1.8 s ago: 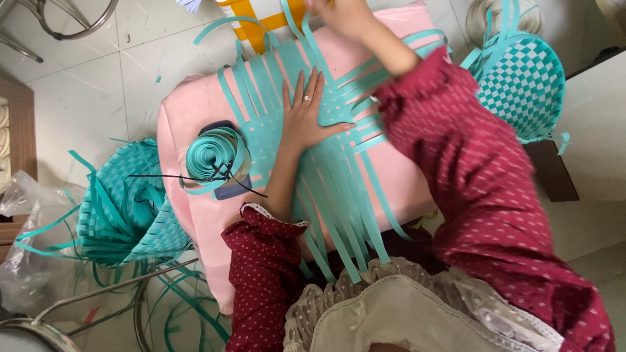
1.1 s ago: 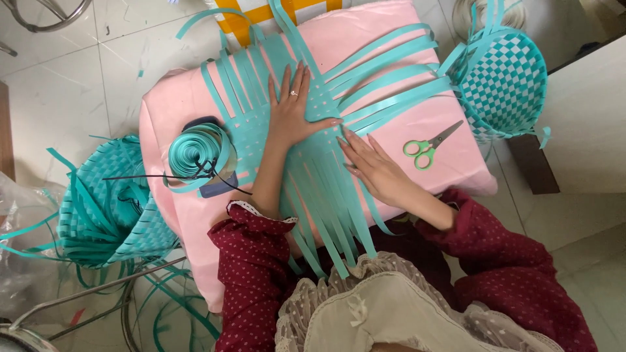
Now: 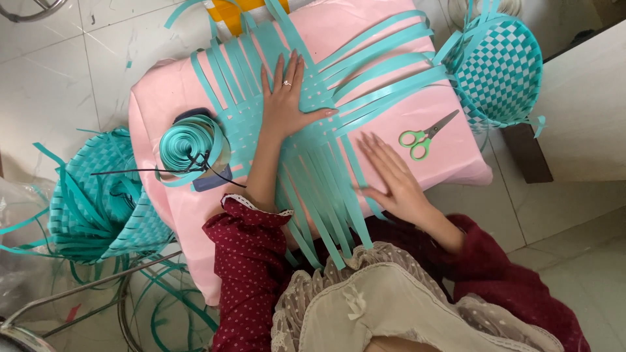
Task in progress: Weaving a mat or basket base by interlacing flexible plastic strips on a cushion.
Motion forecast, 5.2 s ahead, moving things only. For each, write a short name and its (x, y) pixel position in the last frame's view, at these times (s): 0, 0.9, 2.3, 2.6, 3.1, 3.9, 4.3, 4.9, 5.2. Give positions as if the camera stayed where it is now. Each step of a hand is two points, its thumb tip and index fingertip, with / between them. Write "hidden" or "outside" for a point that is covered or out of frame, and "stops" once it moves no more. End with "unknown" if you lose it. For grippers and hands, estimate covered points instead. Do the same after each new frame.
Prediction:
left hand: (335, 113)/(302, 58) (334, 114)/(301, 58) (314, 86)/(297, 50) (287, 103)/(236, 80) (288, 113)/(238, 89) (348, 145)/(319, 73) (273, 158)/(261, 129) (239, 173)/(187, 173) (239, 169)/(201, 179)
right hand: (357, 188)/(361, 145) (353, 176)/(341, 154) (315, 84)/(318, 61) (317, 83)/(317, 61) (317, 82)/(320, 66) (323, 95)/(319, 73) (337, 135)/(321, 81) stops

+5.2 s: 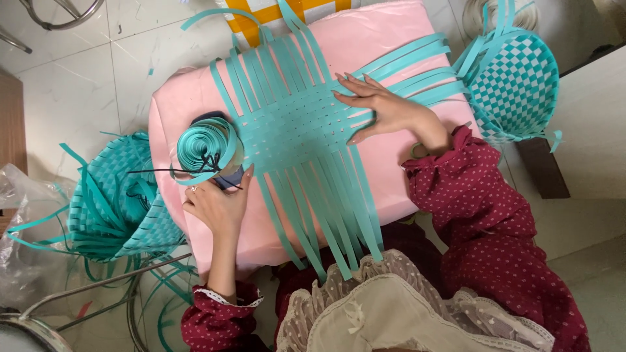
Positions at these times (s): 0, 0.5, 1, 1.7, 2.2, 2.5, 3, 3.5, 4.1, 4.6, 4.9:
teal plastic strip: hidden hidden hidden hidden hidden hidden hidden (509, 19) (531, 7) outside (358, 162)
left hand: (252, 176)/(215, 185) (302, 189)/(284, 181) (367, 158)/(339, 77) (363, 157)/(334, 81) (362, 156)/(333, 81) (362, 155)/(332, 81) (365, 153)/(335, 79) (367, 151)/(339, 78) (369, 150)/(340, 77) (367, 152)/(342, 74) (334, 102)/(357, 62)
right hand: (350, 146)/(334, 97) (347, 143)/(334, 96) (351, 143)/(338, 92) (355, 143)/(343, 88) (350, 146)/(341, 89) (352, 145)/(341, 89) (512, 62)/(496, 95) (519, 51)/(524, 61) (532, 8)/(539, 1) (620, 98)/(600, 40) (402, 205)/(395, 202)

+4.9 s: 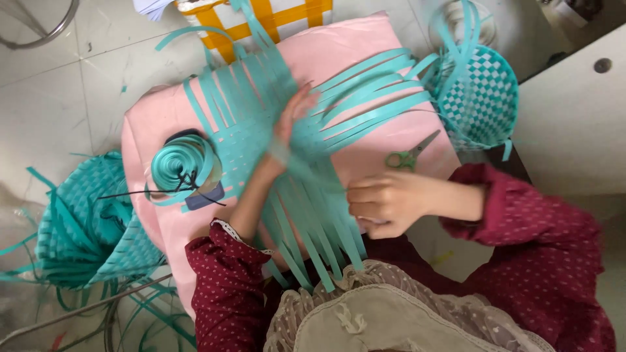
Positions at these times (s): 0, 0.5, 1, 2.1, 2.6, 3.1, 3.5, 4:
teal plastic strip: (318, 181) (355, 149) (389, 158) (326, 173) (346, 225) (359, 217) (363, 206) (372, 206)
left hand: (288, 125)/(308, 84) (311, 78)/(356, 86) (390, 110)/(395, 118) (303, 121)/(309, 121) (317, 152)/(307, 160) (316, 151)/(319, 138) stops
right hand: (364, 218)/(358, 215) (376, 210)/(357, 208) (424, 207)/(420, 202) (357, 192)/(375, 200) (322, 171)/(326, 145) (350, 156)/(343, 153) (335, 154)/(333, 156) (334, 162)/(339, 163)

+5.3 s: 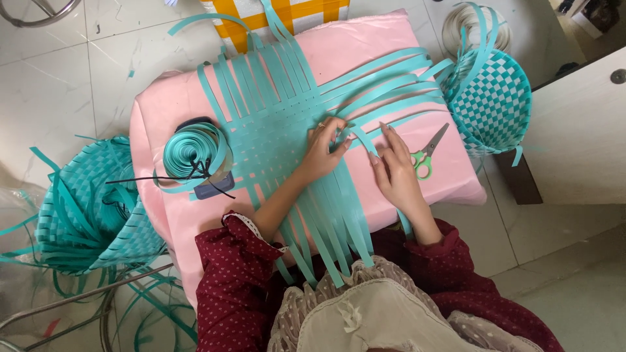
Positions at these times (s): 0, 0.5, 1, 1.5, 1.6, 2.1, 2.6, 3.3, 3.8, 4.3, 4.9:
teal plastic strip: (400, 210) (399, 207) (389, 194) (383, 189) (384, 189) (382, 187) (378, 176) stops
left hand: (350, 142)/(346, 135) (351, 143)/(350, 126) (324, 112)/(327, 116) (329, 115)/(337, 106) (329, 121)/(339, 107) (332, 121)/(344, 111) (327, 118)/(337, 98) (328, 115)/(335, 98) (328, 115)/(336, 105) (328, 118)/(337, 106) (326, 115)/(331, 104)
right hand: (371, 156)/(374, 160) (371, 156)/(374, 163) (377, 136)/(380, 124) (351, 134)/(346, 126) (350, 134)/(347, 126) (352, 125)/(351, 129) (355, 105)/(358, 95) (345, 117)/(348, 105) stops

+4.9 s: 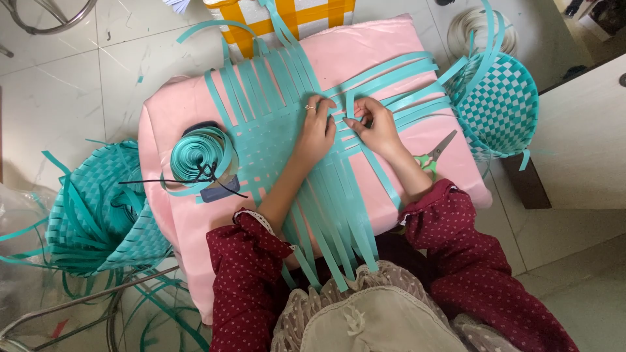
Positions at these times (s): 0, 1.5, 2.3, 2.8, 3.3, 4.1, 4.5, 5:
teal plastic strip: (381, 176) (381, 176) (371, 166) (371, 167) (376, 169) (377, 170) (373, 163) (375, 165)
left hand: (331, 119)/(335, 108) (331, 118)/(337, 93) (329, 118)/(327, 82) (329, 118)/(328, 83) (320, 110)/(324, 83) (327, 104)/(334, 91) (318, 103)/(328, 85) (322, 104)/(331, 89)
right hand: (348, 121)/(353, 111) (345, 118)/(347, 109) (382, 197)/(366, 184) (354, 132)/(346, 117) (336, 107)/(334, 93) stops

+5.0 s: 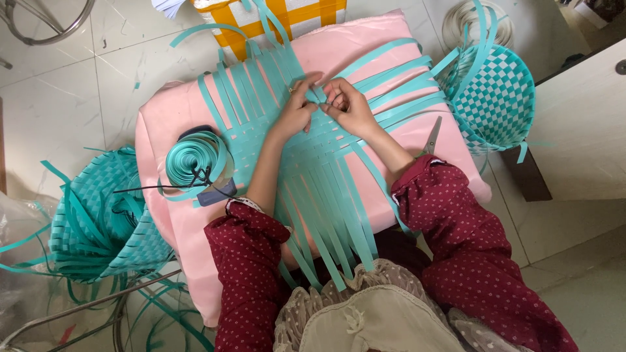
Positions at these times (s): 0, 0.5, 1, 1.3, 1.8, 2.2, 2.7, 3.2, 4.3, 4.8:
teal plastic strip: (369, 163) (366, 162) (365, 164) (367, 163) (347, 145) (339, 132) (339, 125) (339, 126) (343, 131) (343, 132)
left hand: (314, 104)/(322, 89) (313, 105)/(321, 85) (320, 102)/(325, 76) (333, 128)/(323, 85) (345, 160)/(331, 103) stops
right hand: (323, 106)/(323, 91) (330, 102)/(329, 86) (378, 132)/(376, 112) (388, 205)/(374, 183) (357, 185)/(351, 160) (356, 188)/(351, 164) (363, 198)/(351, 176) (367, 204)/(355, 182) (361, 196)/(353, 176) (362, 201)/(357, 180)

